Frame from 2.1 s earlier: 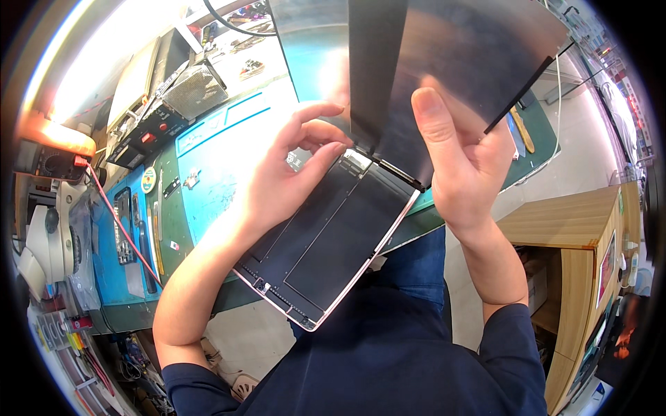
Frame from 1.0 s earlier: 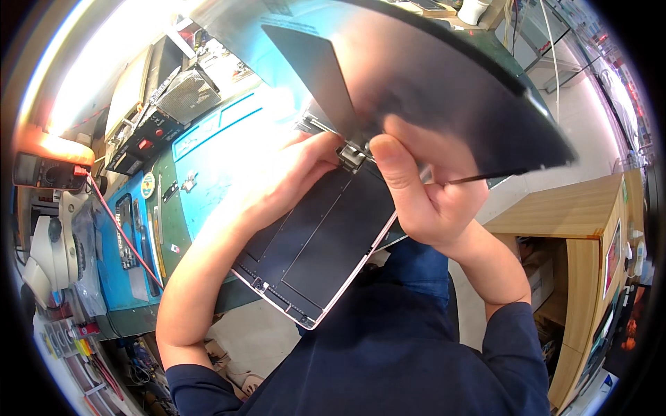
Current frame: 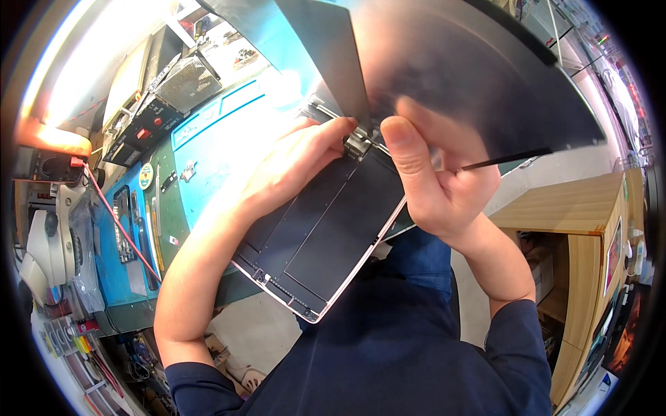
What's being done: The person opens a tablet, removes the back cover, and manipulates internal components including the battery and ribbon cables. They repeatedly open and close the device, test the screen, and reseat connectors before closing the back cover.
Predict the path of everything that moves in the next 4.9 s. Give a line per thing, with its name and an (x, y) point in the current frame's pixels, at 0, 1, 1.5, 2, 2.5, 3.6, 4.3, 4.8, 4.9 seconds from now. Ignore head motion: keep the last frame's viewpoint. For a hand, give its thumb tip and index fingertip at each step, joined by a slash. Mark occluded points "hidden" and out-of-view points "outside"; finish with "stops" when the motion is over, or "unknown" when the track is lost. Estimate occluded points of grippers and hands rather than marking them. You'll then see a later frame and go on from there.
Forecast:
tablet display panel: (401, 62) (399, 69) (406, 64) (407, 65) (388, 65) (389, 65) (369, 73) (379, 71) (377, 70)
left hand: (334, 151)/(350, 123) (335, 150)/(338, 135) (330, 157)/(335, 138) (330, 168)/(343, 143) (318, 173)/(343, 146) (333, 169)/(356, 133) (332, 161)/(349, 140) (337, 163)/(357, 138) (333, 164)/(356, 138)
right hand: (382, 135)/(391, 104) (373, 138)/(386, 109) (376, 134)/(389, 105) (375, 132)/(387, 105) (374, 133)/(387, 107) (375, 135)/(385, 110) (365, 144)/(373, 118) stops

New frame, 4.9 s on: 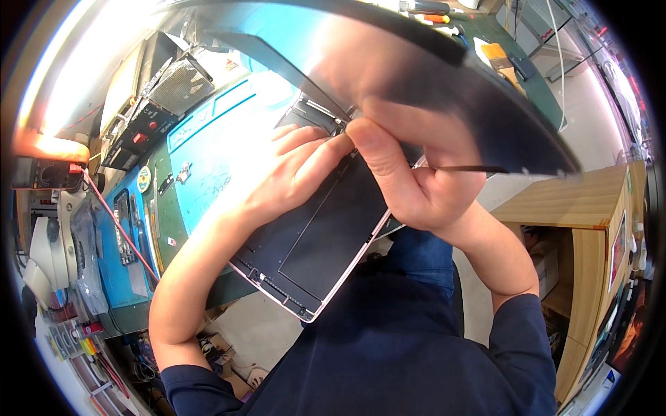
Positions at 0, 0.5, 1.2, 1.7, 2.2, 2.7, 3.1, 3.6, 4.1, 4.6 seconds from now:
tablet display panel: (359, 62) (370, 58) (368, 54) (372, 55) (380, 57) (380, 56) (376, 55) (379, 56) (382, 57) (386, 52)
left hand: (325, 161)/(348, 134) (316, 178)/(344, 148) (324, 174)/(349, 135) (325, 166)/(353, 133) (322, 170)/(345, 141) (322, 170)/(346, 140) (322, 171)/(346, 139) (322, 170)/(348, 137) (322, 171)/(349, 138) (312, 160)/(340, 114)
right hand: (350, 137)/(358, 108) (364, 130)/(360, 85) (369, 128)/(355, 86) (348, 133)/(358, 108) (351, 134)/(361, 103) (350, 131)/(360, 103) (349, 132)/(356, 104) (349, 129)/(356, 103) (350, 132)/(356, 103) (351, 129)/(359, 98)

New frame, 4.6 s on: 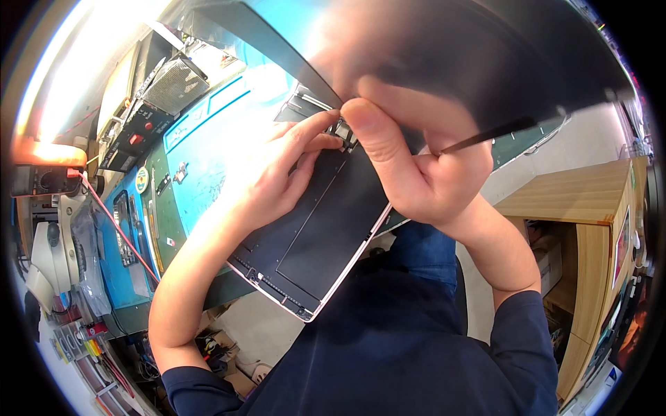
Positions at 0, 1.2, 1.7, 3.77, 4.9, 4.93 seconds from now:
tablet display panel: (380, 42) (390, 47) (378, 47) (295, 197) (308, 202) (306, 201)
tablet body with battery: (309, 209) (309, 209) (309, 209) (290, 206) (286, 215) (283, 215)
left hand: (309, 156)/(335, 109) (314, 182)/(345, 127) (333, 189)/(361, 140) (223, 267)/(240, 236) (222, 249)/(208, 235) (222, 247)/(208, 236)
right hand: (345, 123)/(352, 90) (356, 115)/(360, 90) (366, 118)/(366, 84) (339, 264)/(304, 240) (407, 101)/(393, 84) (407, 100)/(394, 85)

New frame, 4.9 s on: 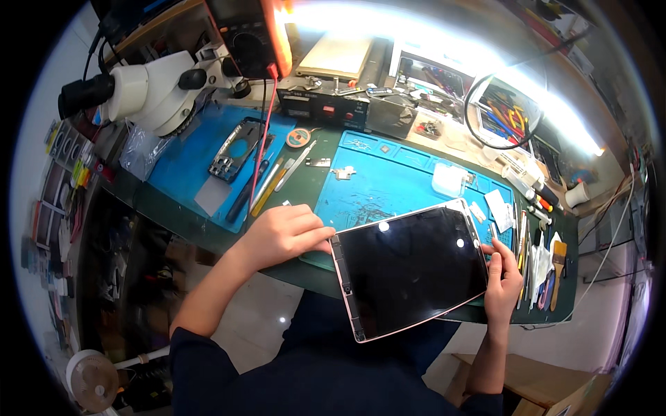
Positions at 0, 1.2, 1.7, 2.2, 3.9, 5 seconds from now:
left hand: (328, 247)/(328, 233) (316, 241)/(331, 233) (317, 241)/(329, 233) (310, 240)/(325, 230) stops

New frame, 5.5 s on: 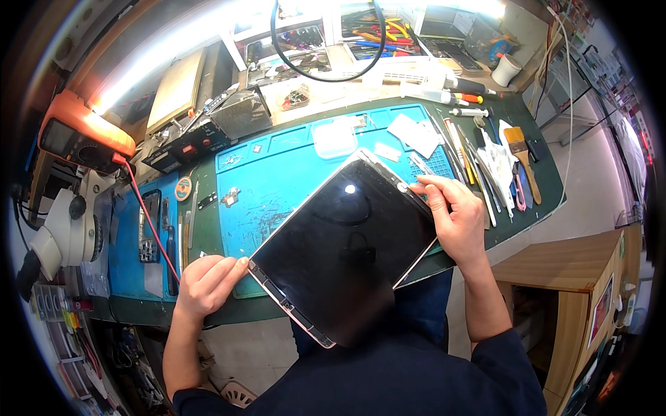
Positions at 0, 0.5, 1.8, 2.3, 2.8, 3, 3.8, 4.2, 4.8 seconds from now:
tablet display panel: (348, 244) (347, 245) (348, 249) (342, 253) (309, 237) (317, 234) (266, 156) (270, 160) (275, 171)
tablet body with battery: (348, 246) (347, 247) (348, 251) (343, 255) (310, 239) (317, 235) (266, 157) (270, 161) (275, 172)
right hand: (430, 187)/(423, 179) (429, 187)/(423, 178) (435, 187)/(428, 180) (433, 185)/(424, 177) (387, 137)/(363, 143) (343, 149)/(324, 177) (340, 108)/(302, 118) (347, 116)/(305, 121) (343, 129)/(303, 132)

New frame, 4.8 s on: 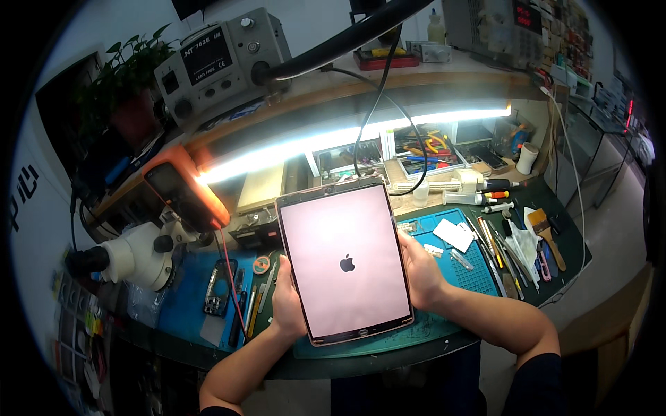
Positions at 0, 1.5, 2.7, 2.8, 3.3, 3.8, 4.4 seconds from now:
tablet display panel: (346, 261) (345, 265) (303, 285) (312, 304) (364, 325) (383, 347) (378, 348)
tablet body with battery: (346, 262) (345, 266) (301, 286) (312, 305) (360, 340) (333, 388) (297, 370)
left hand: (284, 254)/(325, 244) (282, 260)/(328, 249) (243, 294)/(277, 275) (256, 322)/(286, 301) (336, 368)/(353, 339) (421, 377)/(434, 365) (374, 391)/(383, 386)
right hand: (399, 232)/(368, 233) (400, 232)/(368, 235) (395, 248)/(395, 213) (399, 241)/(403, 209) (393, 247)/(398, 260) (348, 331)/(336, 336) (348, 336)/(339, 340)

